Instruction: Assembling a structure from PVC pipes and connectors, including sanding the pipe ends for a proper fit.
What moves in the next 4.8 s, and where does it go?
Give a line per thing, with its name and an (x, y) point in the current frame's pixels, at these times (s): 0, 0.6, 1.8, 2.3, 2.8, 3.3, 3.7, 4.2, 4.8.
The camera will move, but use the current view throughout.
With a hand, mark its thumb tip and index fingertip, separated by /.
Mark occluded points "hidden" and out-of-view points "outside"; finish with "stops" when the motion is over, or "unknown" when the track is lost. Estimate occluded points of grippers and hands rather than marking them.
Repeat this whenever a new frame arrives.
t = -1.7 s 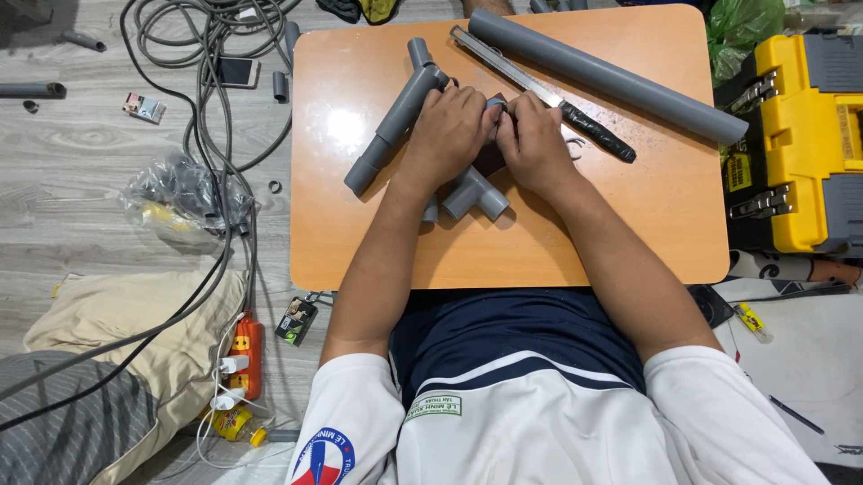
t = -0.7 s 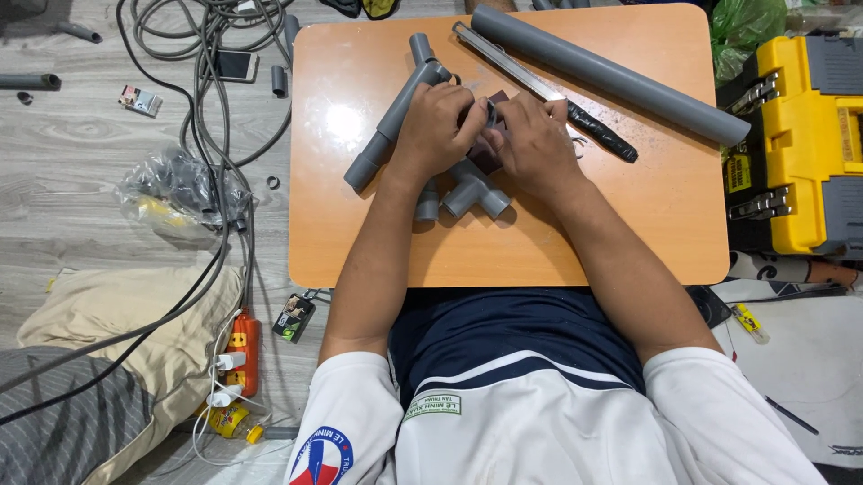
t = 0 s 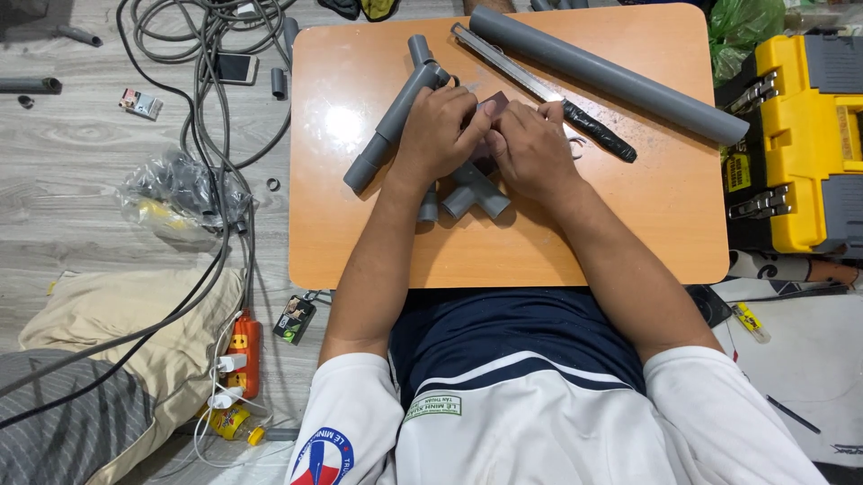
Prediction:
left hand: (488, 106)/(474, 126) (491, 100)/(475, 134) (485, 99)/(479, 128) (483, 101)/(483, 120) (494, 107)/(491, 105) (501, 113)/(497, 103) (498, 111)/(498, 82) (494, 107)/(498, 93) (490, 101)/(497, 93)
right hand: (489, 126)/(492, 124) (492, 131)/(500, 141) (494, 127)/(486, 135) (493, 127)/(490, 132) (502, 128)/(494, 117) stops

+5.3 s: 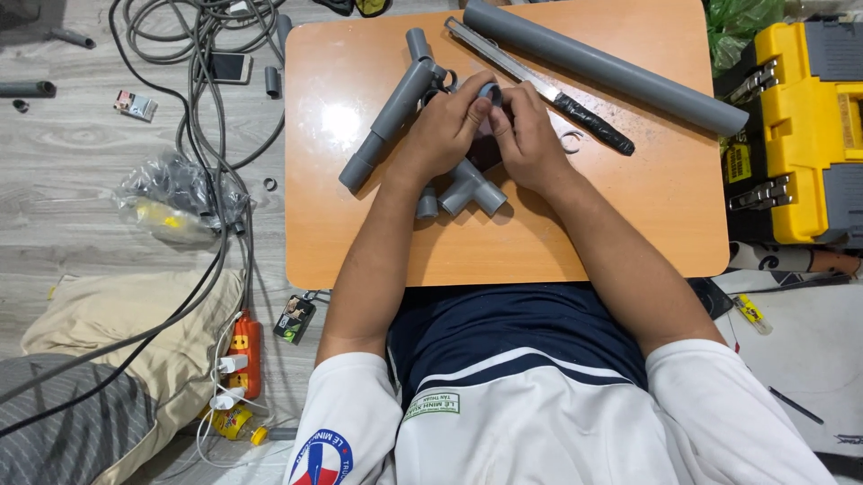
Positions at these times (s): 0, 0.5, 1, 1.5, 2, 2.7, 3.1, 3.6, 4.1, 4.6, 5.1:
small gray PVC ring: (491, 93) (489, 94) (486, 108) (483, 122) hidden hidden (485, 97) (488, 95) (492, 94) (498, 96) (492, 104)
gray PVC pipe with stepped coupling: (386, 125) (386, 125) (386, 125) (386, 125) (386, 125) (386, 125) (386, 125) (386, 125) (372, 140) stops
left hand: (489, 98)/(494, 75) (490, 94)/(495, 96) (486, 92)/(483, 114) (488, 94)/(481, 116) (487, 94)/(479, 119) (486, 95)/(483, 116) (490, 96)/(489, 106) (488, 94)/(486, 111) (502, 107)/(495, 76) (504, 109)/(498, 82) (502, 111)/(493, 105)
right hand: (492, 111)/(493, 107) (495, 116)/(492, 111) (491, 120)/(487, 123) (492, 121)/(482, 122) (490, 116)/(482, 125) (492, 116)/(483, 121) (495, 110)/(491, 121) (494, 116)/(489, 120) (509, 103)/(500, 116) (509, 101)/(503, 122) (497, 113)/(494, 128)

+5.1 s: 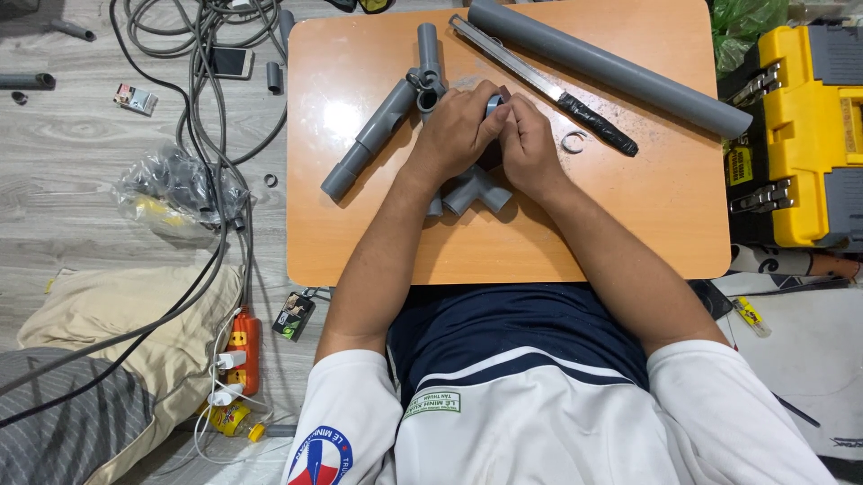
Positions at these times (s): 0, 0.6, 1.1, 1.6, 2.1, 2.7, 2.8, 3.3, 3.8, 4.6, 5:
small gray PVC ring: (495, 102) (489, 103) (489, 102) (489, 101) (489, 99) (491, 101) (491, 100) (490, 97) (489, 97) (489, 97) (484, 81)
left hand: (505, 110)/(495, 104) (495, 102)/(492, 117) (489, 97)/(487, 122) (491, 96)/(491, 114) (497, 100)/(498, 106) (498, 101)/(497, 114) (498, 101)/(500, 110) (498, 101)/(498, 109) (499, 104)/(498, 111) (498, 102)/(496, 110) (487, 85)/(491, 72)
right hand: (500, 112)/(497, 126) (496, 114)/(493, 129) (496, 117)/(491, 129) (498, 116)/(494, 132) (502, 110)/(496, 126) (500, 119)/(492, 119) (500, 117)/(493, 118) (497, 119)/(496, 124) (497, 122)/(494, 125) (498, 128)/(493, 127) (529, 86)/(520, 92)

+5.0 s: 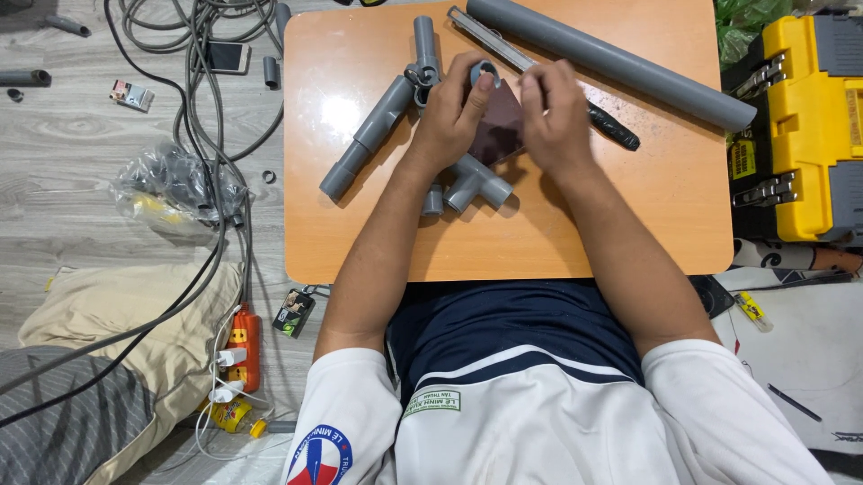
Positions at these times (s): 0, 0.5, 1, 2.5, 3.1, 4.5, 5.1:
small gray PVC ring: (484, 74) (475, 59) (480, 61) (487, 54) (491, 57) (498, 92) (498, 102)
hand saw with black taped handle: (529, 66) (541, 79) (535, 69) (515, 67) (515, 67) (518, 60) (529, 24)
left hand: (487, 78)/(491, 65) (478, 72)/(469, 53) (488, 83)/(481, 72) (484, 80)/(489, 64) (487, 81)/(488, 68) (500, 107)/(499, 74) (501, 107)/(498, 95)
right hand: (530, 79)/(521, 85) (568, 98)/(586, 86) (570, 91)/(574, 89) (532, 80)/(521, 113) (528, 81)/(520, 113) (529, 81)/(522, 107) (528, 74)/(535, 78)

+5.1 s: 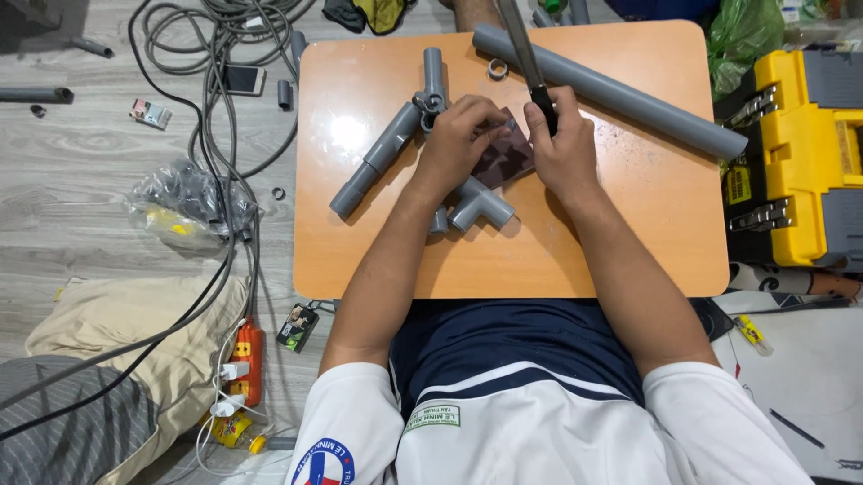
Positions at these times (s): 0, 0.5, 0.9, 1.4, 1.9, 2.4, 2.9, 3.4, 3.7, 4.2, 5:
hand saw with black taped handle: (531, 70) (517, 43) (527, 33) (545, 33) (548, 30) (539, 29) (527, 29) (529, 35) (534, 48) (527, 59) (521, 64)
left hand: (505, 134)/(501, 123) (502, 140)/(505, 137) (501, 144)/(505, 141) (505, 144)/(512, 136) (504, 137)/(513, 134) (502, 138)/(513, 136) (506, 140)/(510, 134) (504, 135)/(511, 126) (504, 132)/(516, 129) (500, 134)/(509, 127) (499, 132)/(507, 123)
right hand: (530, 104)/(537, 108) (534, 97)/(538, 105) (554, 92)/(539, 104) (560, 92)/(546, 100) (565, 93)/(542, 106) (559, 93)/(541, 106) (551, 97)/(535, 109) (552, 94)/(536, 104) (552, 95)/(538, 102) (544, 104)/(535, 107) (540, 106)/(535, 105)

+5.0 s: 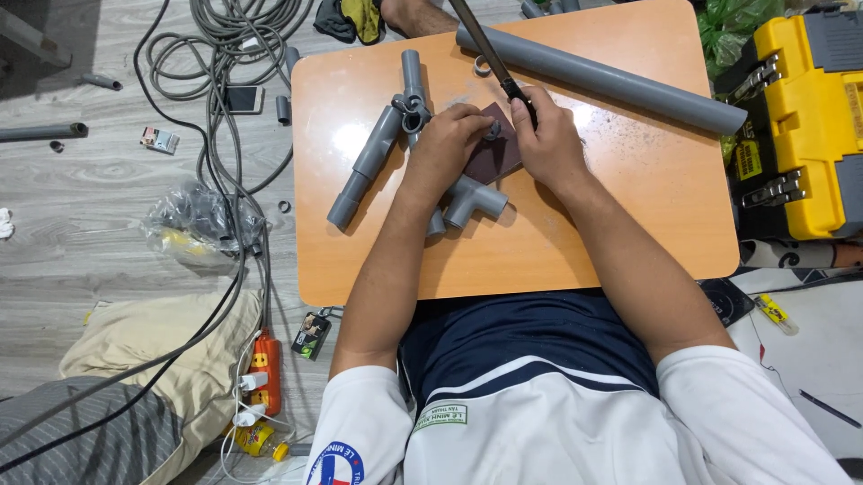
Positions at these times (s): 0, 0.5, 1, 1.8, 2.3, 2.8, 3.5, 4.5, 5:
hand saw with black taped handle: (495, 63) (483, 73) stops

